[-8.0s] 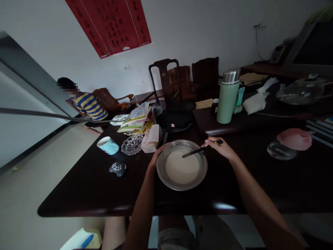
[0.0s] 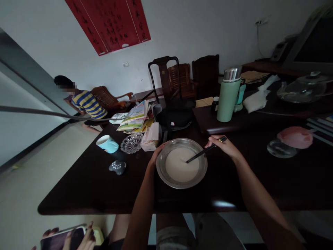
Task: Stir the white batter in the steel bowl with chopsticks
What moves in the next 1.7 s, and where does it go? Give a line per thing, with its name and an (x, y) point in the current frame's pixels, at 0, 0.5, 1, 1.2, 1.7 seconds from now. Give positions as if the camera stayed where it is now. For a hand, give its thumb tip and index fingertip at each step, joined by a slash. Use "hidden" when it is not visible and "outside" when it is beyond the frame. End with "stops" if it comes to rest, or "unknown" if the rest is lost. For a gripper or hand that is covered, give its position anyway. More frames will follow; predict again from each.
pair of dark chopsticks: (206, 151) (199, 154) (196, 153) (205, 151) (202, 154)
right hand: (205, 139)/(206, 148) (202, 143)/(202, 150) (200, 144)/(200, 150) (204, 140)/(205, 149) (203, 142)/(204, 150)

